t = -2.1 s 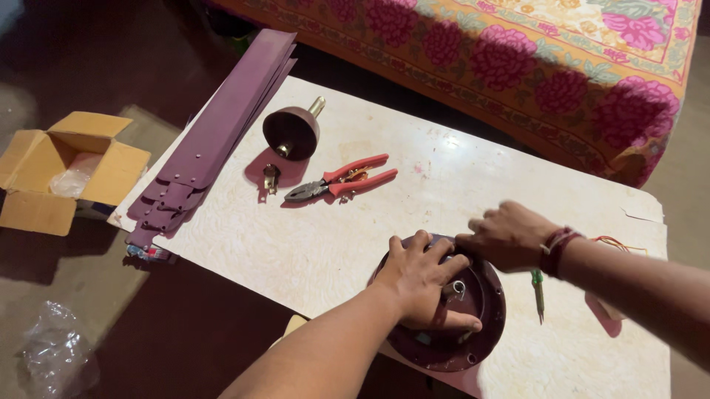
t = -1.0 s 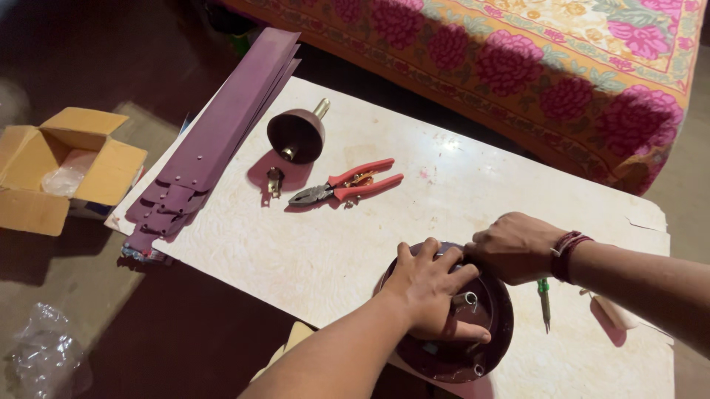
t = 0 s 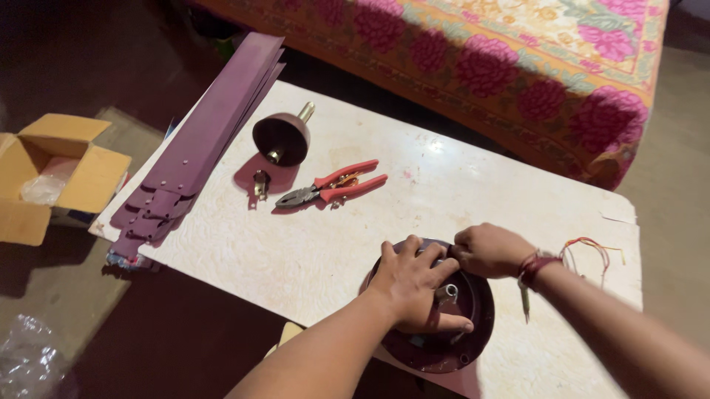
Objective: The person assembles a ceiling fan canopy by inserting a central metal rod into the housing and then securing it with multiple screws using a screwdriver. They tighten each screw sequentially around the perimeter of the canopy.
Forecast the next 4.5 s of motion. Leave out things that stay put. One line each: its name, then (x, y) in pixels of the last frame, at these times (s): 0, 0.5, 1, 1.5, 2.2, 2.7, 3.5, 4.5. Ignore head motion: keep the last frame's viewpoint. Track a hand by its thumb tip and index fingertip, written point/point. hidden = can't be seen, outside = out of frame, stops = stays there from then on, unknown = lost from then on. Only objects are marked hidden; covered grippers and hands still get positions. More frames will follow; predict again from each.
maroon fan motor housing: (430, 305) (455, 262) (456, 257) (460, 253) stops
small metal screw: (334, 206) (334, 206) (334, 206) (334, 206) (336, 204) (338, 203) (473, 222) (484, 230)
left hand: (468, 332)/(452, 261) (488, 272)/(478, 217) (483, 264)/(475, 213) (495, 253)/(457, 202) (346, 200)/(343, 189) (337, 205)/(343, 198) (472, 219)/(472, 215) (488, 230)/(491, 219)
right hand: (455, 245)/(466, 256) (499, 247)/(491, 228) (494, 240)/(484, 218) (497, 224)/(498, 212) (531, 220)/(533, 207) (534, 214)/(533, 206) (484, 235)/(491, 209) (495, 225)/(489, 227)

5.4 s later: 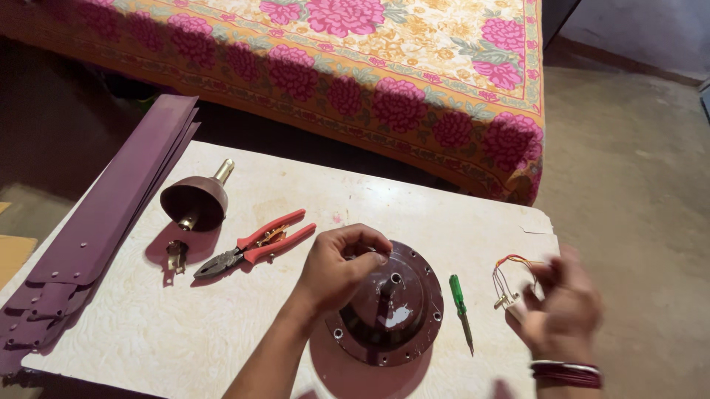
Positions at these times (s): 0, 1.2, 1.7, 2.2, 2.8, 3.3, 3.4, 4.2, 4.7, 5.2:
maroon fan motor housing: (384, 303) (376, 297) stops
left hand: (383, 258)/(390, 251) (412, 342)/(383, 253) (416, 337)/(379, 249) (415, 332)/(372, 250) (413, 336)/(369, 245) (415, 334)/(368, 245) unknown
right hand: (563, 257)/(553, 259) (443, 315)/(440, 310) (446, 304)/(443, 297) (438, 301)/(432, 294) (444, 298)/(444, 283) (436, 307)/(432, 301) (431, 305)/(435, 302) (430, 301)/(439, 299) (436, 308)/(432, 299) (434, 302)/(434, 298)

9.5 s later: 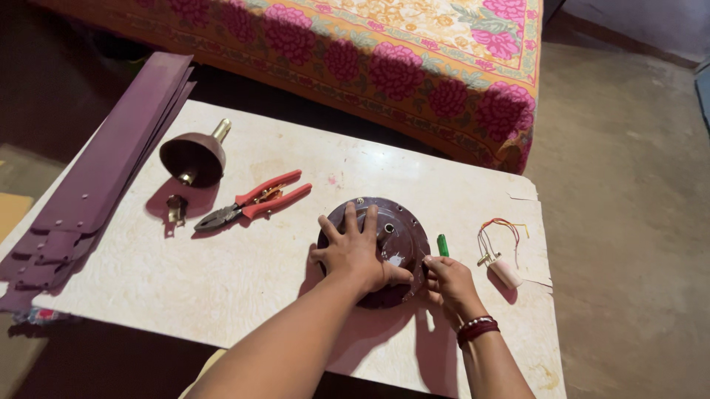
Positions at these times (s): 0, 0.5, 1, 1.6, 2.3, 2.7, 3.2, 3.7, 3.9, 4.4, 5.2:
right hand: (430, 260)/(426, 263) (444, 254)/(441, 248) (433, 261)/(436, 259) (435, 255)/(443, 257) (427, 256)/(436, 259) (428, 258)/(435, 260) (430, 260)/(437, 262) (430, 260)/(437, 259) (428, 260)/(433, 260) (427, 259)/(434, 256) (448, 260)/(438, 264)

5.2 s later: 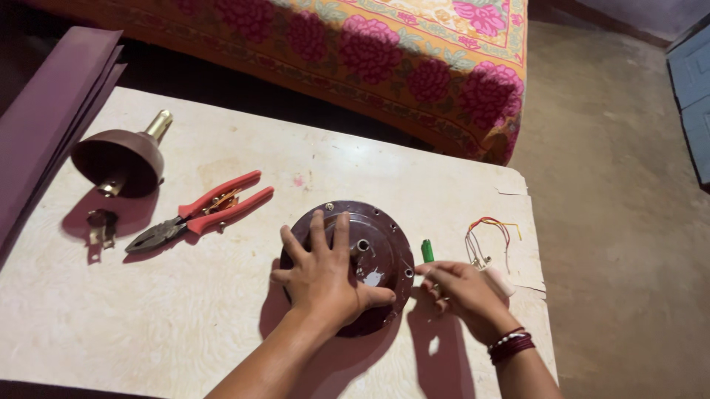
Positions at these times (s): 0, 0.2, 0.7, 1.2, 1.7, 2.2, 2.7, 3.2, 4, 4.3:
small metal screw: (415, 270) (413, 272) (416, 277) (419, 254) (407, 269) stops
green-handled screwdriver: (428, 255) (428, 255) (432, 261) (403, 297) stops
right hand: (430, 270)/(419, 273) (419, 273)/(407, 277) (417, 273)/(407, 273) (431, 255)/(427, 248) (412, 278)/(419, 239) (410, 276)/(408, 248) (407, 274)/(408, 257) (408, 275)/(413, 258) (408, 277)/(404, 258) (408, 280)/(405, 271)

